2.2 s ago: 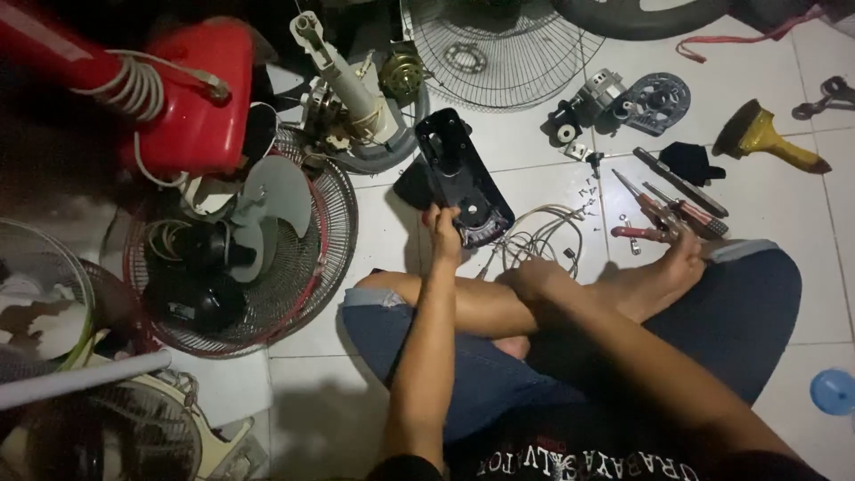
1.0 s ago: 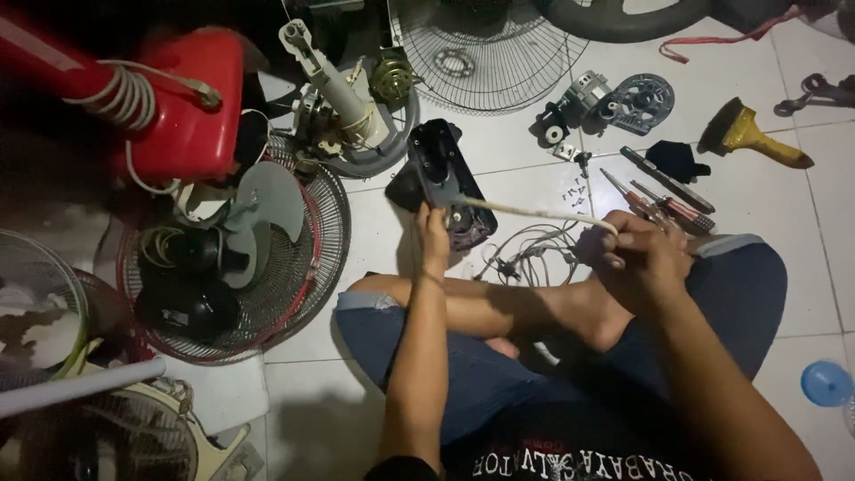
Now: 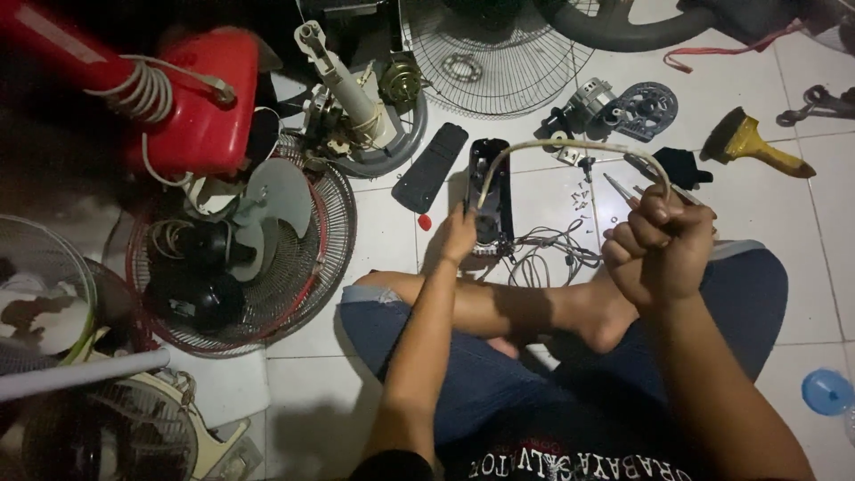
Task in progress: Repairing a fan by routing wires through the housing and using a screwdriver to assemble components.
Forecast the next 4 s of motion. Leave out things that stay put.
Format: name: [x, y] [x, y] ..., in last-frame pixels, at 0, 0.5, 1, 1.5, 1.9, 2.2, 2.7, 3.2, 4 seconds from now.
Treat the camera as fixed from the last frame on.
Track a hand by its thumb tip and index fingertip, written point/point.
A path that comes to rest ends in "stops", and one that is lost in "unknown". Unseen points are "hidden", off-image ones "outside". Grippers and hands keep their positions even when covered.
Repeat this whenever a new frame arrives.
wire bundle with cream sleeve: [568, 200] [572, 204] [566, 213] [570, 257] [581, 266] [574, 243] [560, 249] [560, 244] [538, 231]
left hand: [470, 211]/[469, 210] [477, 222]/[457, 218] [537, 237]/[540, 231] [518, 224]/[527, 221] [519, 230]/[526, 222] [517, 222]/[522, 211] [540, 249]/[546, 236] [544, 253]/[528, 217] [498, 205]/[518, 209]
right hand: [672, 206]/[672, 220] [671, 206]/[668, 220] [645, 227]/[641, 236] [703, 268]/[677, 303] [674, 249]/[661, 245] [688, 253]/[671, 275] [593, 256]/[582, 260] [590, 246]/[571, 225] [558, 245]/[563, 239]

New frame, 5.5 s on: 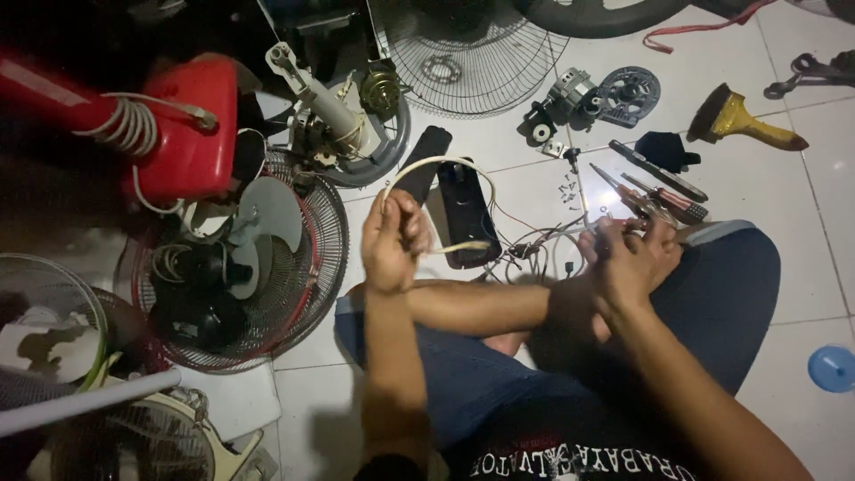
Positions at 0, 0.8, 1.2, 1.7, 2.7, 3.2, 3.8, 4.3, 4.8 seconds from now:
black plastic fan housing: [469, 211] [469, 211] [469, 211] [469, 211] [460, 201] [471, 207] [476, 221] [485, 230] [484, 226]
wire bundle with cream sleeve: [488, 227] [522, 237] [523, 239] [525, 244] [521, 243] [536, 212] [541, 227] [536, 229] [518, 249]
left hand: [386, 202]/[407, 212] [438, 166]/[456, 163] [447, 178]/[461, 173] [448, 206]/[465, 188] [458, 209]/[444, 205] [482, 214]/[473, 210] [494, 239]/[486, 230] [500, 240]/[492, 234] [494, 230]/[477, 228]
right hand: [610, 225]/[652, 217] [600, 254]/[593, 257] [591, 250]/[586, 259] [587, 250]/[583, 259] [579, 255]/[569, 250] [583, 213]/[571, 219] [577, 279]/[618, 282] [545, 224]/[546, 233] [510, 248]/[522, 268]

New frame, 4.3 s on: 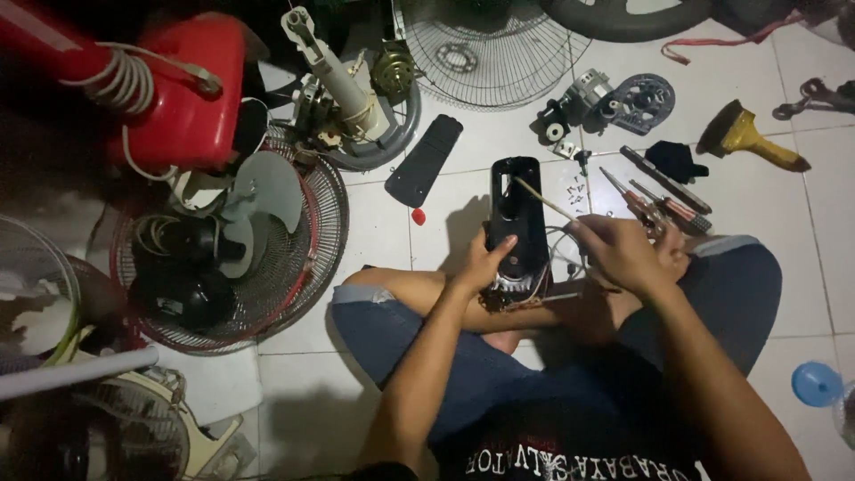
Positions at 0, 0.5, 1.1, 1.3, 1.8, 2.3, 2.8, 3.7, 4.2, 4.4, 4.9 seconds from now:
black plastic fan housing: [518, 230] [520, 226] [522, 224] [515, 219] [523, 225] [518, 222] [508, 211] [509, 216] stops
wire bundle with cream sleeve: [561, 230] [541, 250] [562, 230] [555, 231] [538, 223] [526, 217] [531, 222] [534, 227] [531, 218] [527, 208] [543, 234]
left hand: [518, 238]/[507, 231] [514, 228]/[490, 224] [511, 232]/[512, 227] [505, 227]/[507, 224] [508, 228]/[511, 225] [503, 223]/[508, 218] [491, 216]/[498, 217] [506, 219]/[505, 216] [507, 219]/[508, 217] [508, 222]/[510, 219] [496, 222]/[508, 216]
right hand: [573, 226]/[570, 235] [534, 248]/[543, 269] [572, 207]/[573, 189] [577, 241]/[574, 239] [548, 192]/[545, 218] [514, 198]/[538, 209] [526, 287]/[503, 270] [556, 279]/[537, 270] [533, 201]/[534, 189] [522, 193]/[526, 187] [533, 191]/[527, 175]

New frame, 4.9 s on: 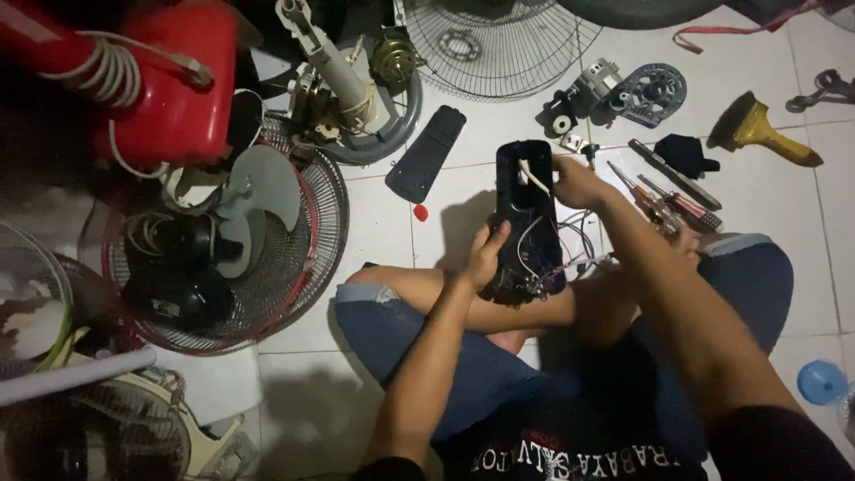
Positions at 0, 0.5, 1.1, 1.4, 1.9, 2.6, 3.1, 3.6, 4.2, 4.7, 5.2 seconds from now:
wire bundle with cream sleeve: [550, 234] [553, 248] [551, 241] [546, 228] [547, 229] [543, 223] [544, 222] [545, 223] [535, 208] [532, 205] [555, 234]
left hand: [506, 222]/[517, 215] [515, 225]/[528, 220] [504, 221]/[514, 223] [506, 218]/[513, 218] [505, 221]/[509, 218] [511, 222]/[512, 217] [522, 253]/[509, 218] [521, 253]/[511, 220] [525, 252]/[515, 223] [521, 254]/[516, 223] [517, 267]/[515, 227]
right hand: [543, 189]/[536, 173] [552, 191]/[550, 191] [563, 187]/[564, 171] [552, 291]/[531, 261] [558, 277]/[535, 266] [544, 257]/[529, 244] [558, 256]/[539, 246] [546, 263]/[539, 243] [525, 237]/[544, 199] [533, 212]/[539, 207] [563, 201]/[558, 173]

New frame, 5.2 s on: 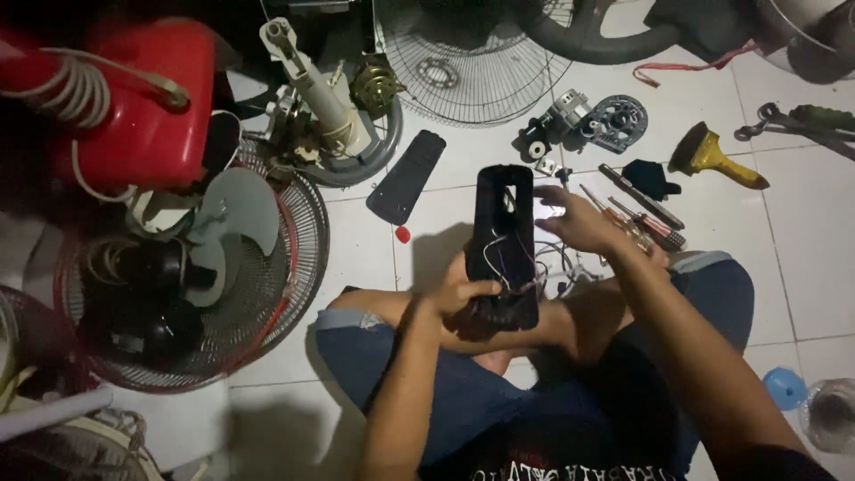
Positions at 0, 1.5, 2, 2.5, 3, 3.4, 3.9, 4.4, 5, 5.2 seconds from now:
black plastic fan housing: [505, 247] [511, 245] [510, 245] [511, 242] [516, 243] [513, 243] [513, 241] [509, 242] [499, 233] [489, 227]
wire bundle with cream sleeve: [534, 257] [539, 260] [521, 259] [522, 255] [525, 253] [522, 252] [522, 249] [521, 247] [527, 237] [530, 246]
left hand: [499, 289]/[495, 249] [507, 286]/[501, 248] [509, 285]/[502, 253] [508, 283]/[500, 252] [504, 287]/[499, 258] [505, 283]/[498, 255] [507, 283]/[498, 254] [506, 281]/[496, 251] [502, 269]/[492, 246] [494, 259]/[483, 239]
right hand: [542, 225]/[536, 197] [570, 231]/[557, 220] [528, 227]/[543, 200] [514, 269]/[519, 260] [511, 263]/[523, 256] [519, 260]/[515, 251] [521, 271]/[523, 261] [520, 268]/[522, 257] [535, 257]/[525, 237] [592, 239]/[585, 223]

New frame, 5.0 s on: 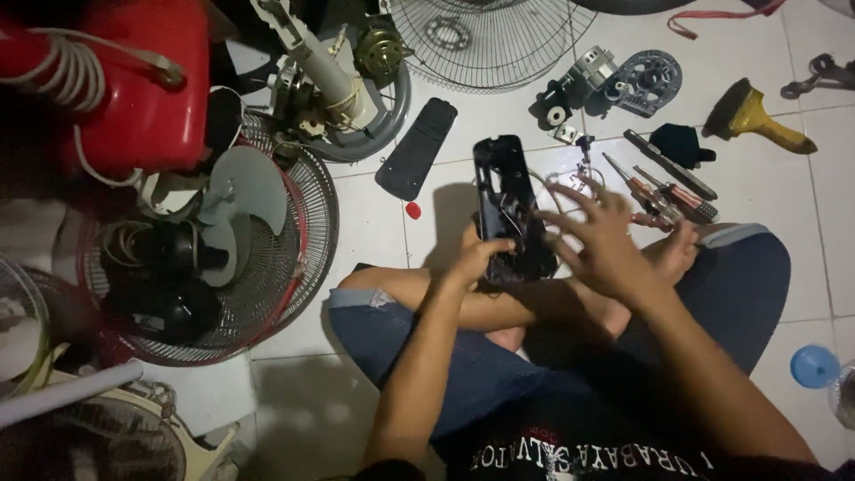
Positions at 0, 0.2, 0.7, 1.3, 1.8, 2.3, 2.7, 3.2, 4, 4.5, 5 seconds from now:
black plastic fan housing: [510, 210] [499, 204] [448, 188] [447, 193] [421, 221] [413, 223] [433, 223] [444, 215] [425, 220] [429, 204] [445, 204]
wire bundle with cream sleeve: [541, 211] [544, 221] [510, 200] [526, 200] [535, 199] [535, 199] [535, 199] [535, 199] [535, 199] [535, 199] [527, 206]
left hand: [513, 248]/[503, 224] [505, 238]/[493, 217] [468, 219]/[443, 204] [461, 228]/[447, 212] [430, 257]/[424, 232] [415, 268]/[414, 237] [444, 254]/[425, 236] [458, 242]/[437, 225] [428, 264]/[426, 233] [441, 234]/[431, 212] [458, 238]/[441, 221]
right hand: [547, 239]/[537, 217] [611, 216]/[604, 199] [648, 209]/[640, 202] [607, 202]/[591, 185] [600, 211]/[593, 195] [578, 197]/[571, 192] [609, 156]/[603, 157] [620, 163]/[606, 168] [599, 190]/[602, 192] [614, 211]/[617, 206] [617, 258]/[617, 256]

